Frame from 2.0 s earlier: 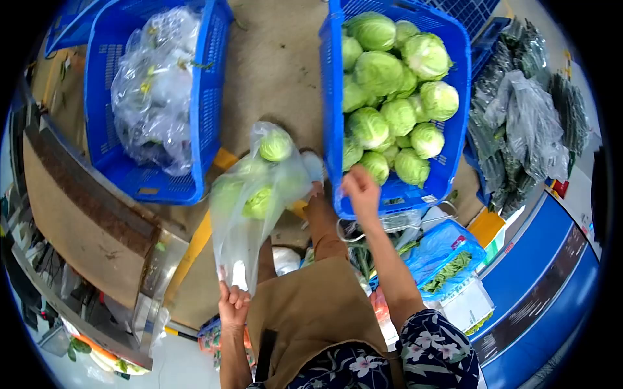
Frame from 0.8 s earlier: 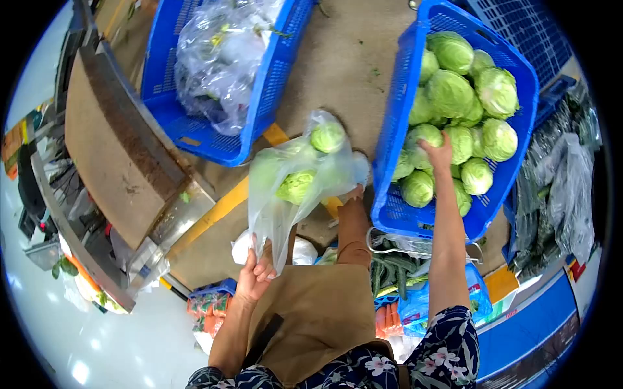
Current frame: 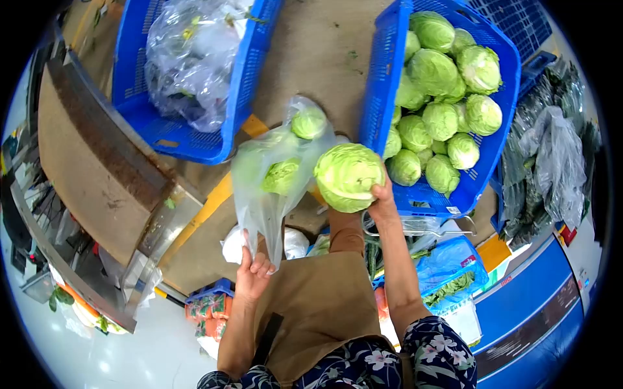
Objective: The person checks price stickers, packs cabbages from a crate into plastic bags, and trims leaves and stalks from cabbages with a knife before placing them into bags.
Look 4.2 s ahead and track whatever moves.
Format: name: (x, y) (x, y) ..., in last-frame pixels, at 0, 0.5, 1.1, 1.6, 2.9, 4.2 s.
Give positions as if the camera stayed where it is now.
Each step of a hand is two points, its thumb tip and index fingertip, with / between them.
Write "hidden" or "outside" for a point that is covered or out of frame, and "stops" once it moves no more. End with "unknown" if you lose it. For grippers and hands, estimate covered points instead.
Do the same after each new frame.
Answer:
green cabbage: (349, 177) (270, 208) (294, 201) (353, 201) (368, 192) (338, 177)
left hand: (241, 249)/(245, 232) (249, 245)/(242, 231) (296, 206)/(285, 198) (312, 203)/(301, 196) (353, 209)/(361, 192) (339, 210)/(326, 179)
right hand: (374, 187)/(370, 155) (288, 218)/(290, 181) (309, 219)/(317, 178) (360, 214)/(373, 176) (376, 205)/(392, 165) (370, 174)/(361, 146)

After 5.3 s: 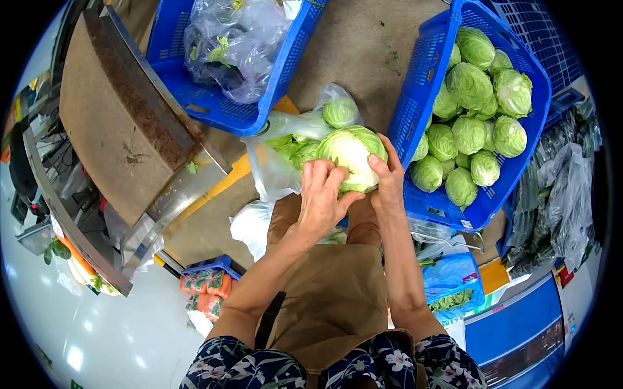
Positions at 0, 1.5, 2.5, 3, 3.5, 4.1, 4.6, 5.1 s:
green cabbage: (352, 159) (297, 254) (123, 330) (127, 330) (130, 361) outside outside outside
curved knife with wooden handle: hidden hidden hidden hidden (89, 350) outside outside outside
left hand: (356, 196)/(347, 172) (159, 297)/(151, 234) (129, 341)/(121, 313) (134, 344)/(129, 318) (121, 358)/(112, 333) (107, 388)/(118, 375) outside/(132, 383) outside/(126, 378)
right hand: (369, 156)/(376, 135) (380, 277)/(316, 200) (105, 295)/(103, 294) (112, 293)/(108, 291) (86, 355)/(96, 354) outside outside outside

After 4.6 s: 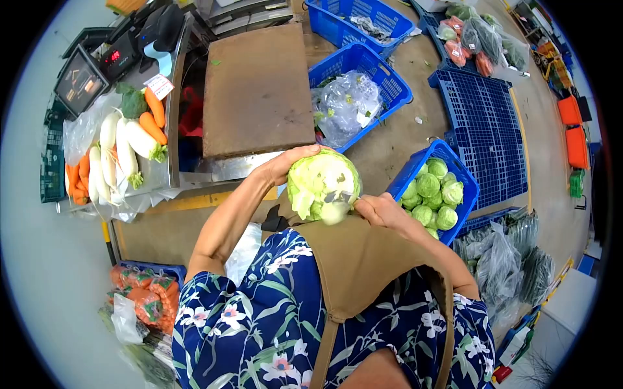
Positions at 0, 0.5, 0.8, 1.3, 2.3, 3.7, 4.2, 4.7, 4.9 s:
green cabbage: (323, 185) (328, 184) (327, 187) (326, 186) (328, 172) (349, 92) (364, 79) (371, 94) (375, 94)
curved knife with wooden handle: (349, 199) (352, 159) (356, 170) (366, 188) (374, 95) (376, 100) (388, 81) (393, 95) (394, 100)
left hand: (320, 146)/(337, 157) (323, 145)/(340, 151) (325, 151)/(342, 155) (325, 147)/(340, 153) (311, 132)/(336, 136) (328, 72)/(337, 71) (360, 67)/(356, 63) (354, 61)/(352, 63) (336, 64)/(344, 67)
right hand: (354, 204)/(361, 212) (363, 164)/(367, 174) (365, 175)/(361, 186) (351, 192)/(366, 200) (370, 102)/(385, 110) (377, 91)/(361, 96) (371, 79)/(378, 79) (382, 100)/(381, 100) (388, 101)/(386, 101)

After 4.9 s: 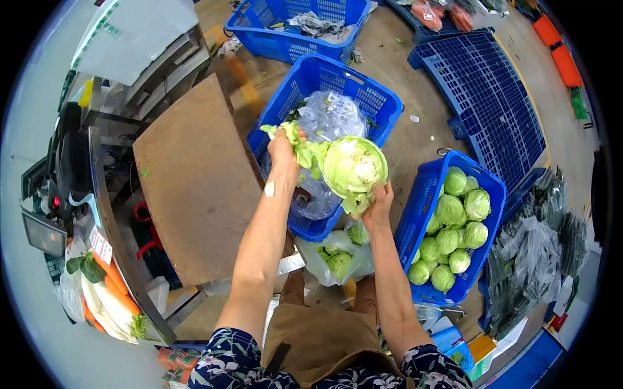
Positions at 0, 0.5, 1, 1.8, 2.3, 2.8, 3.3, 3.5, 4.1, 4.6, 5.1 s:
green cabbage: (354, 167) (366, 173) (362, 179) (352, 171) (336, 191) (335, 212) (335, 210) (335, 207) (334, 206) (335, 207) (339, 210)
curved knife with wooden handle: (387, 174) (396, 178) (389, 180) (378, 183) (365, 173) (351, 189) (346, 208) (346, 201) hidden hidden hidden
left hand: (280, 126)/(294, 126) (368, 166)/(364, 148) (364, 175)/(358, 173) (339, 159)/(328, 133) (328, 196)/(315, 181) (344, 221)/(318, 205) (346, 219)/(319, 203) (345, 214)/(320, 201) (341, 212)/(320, 201) (341, 214)/(320, 199) (347, 224)/(323, 202)
right hand: (377, 182)/(373, 167) (383, 186)/(378, 172) (374, 192)/(368, 181) (375, 176)/(368, 166) (353, 180)/(353, 176) (347, 197)/(346, 199) (361, 209)/(361, 206) (360, 202)/(361, 198) (356, 199)/(357, 196) (357, 201)/(358, 197) (361, 203)/(361, 200)

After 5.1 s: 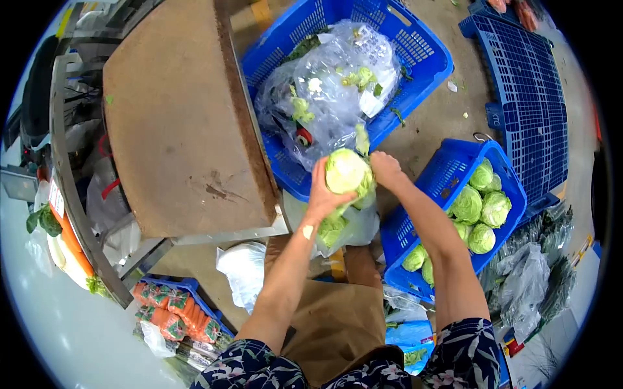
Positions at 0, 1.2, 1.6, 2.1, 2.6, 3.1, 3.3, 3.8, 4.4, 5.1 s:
green cabbage: (348, 173) outside outside outside (107, 30) (63, 67) (86, 19) (287, 1) (487, 85) (560, 212)
curved knife with wooden handle: hidden outside hidden hidden outside outside outside (493, 20) (556, 84) hidden
left hand: (353, 194)/(328, 157) outside (79, 21)/(109, 1) unknown
right hand: (376, 168)/(376, 164) (327, 33)/(354, 11) outside outside outside outside outside (464, 20)/outside (504, 129)/(474, 67) (591, 212)/(519, 79)

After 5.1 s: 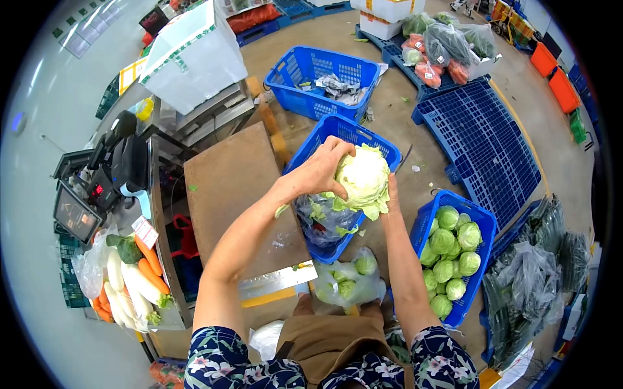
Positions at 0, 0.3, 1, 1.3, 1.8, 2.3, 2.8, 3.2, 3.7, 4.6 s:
green cabbage: (362, 177) (367, 177) (366, 190) (364, 175) (365, 175) (325, 182) (307, 198) (295, 199) (294, 200) (271, 183)
curved knife with wooden handle: (403, 159) (404, 166) (403, 170) (403, 171) (402, 178) (366, 157) (326, 177) (322, 171) (321, 183) (321, 182)
left hand: (342, 196)/(358, 154) (349, 197)/(364, 171) (348, 209)/(351, 186) (354, 179)/(337, 161) (335, 179)/(338, 165) (306, 190)/(322, 170) (293, 207)/(300, 176) (285, 207)/(283, 172) (286, 205)/(283, 175) (264, 201)/(255, 167)
right hand: (393, 172)/(370, 160) (399, 171)/(371, 159) (392, 178)/(366, 170) (394, 173)/(373, 162) (394, 181)/(374, 167) (363, 171)/(373, 184) (312, 211)/(343, 179) (301, 209)/(341, 181) (301, 204)/(335, 190) (311, 158)/(302, 162)

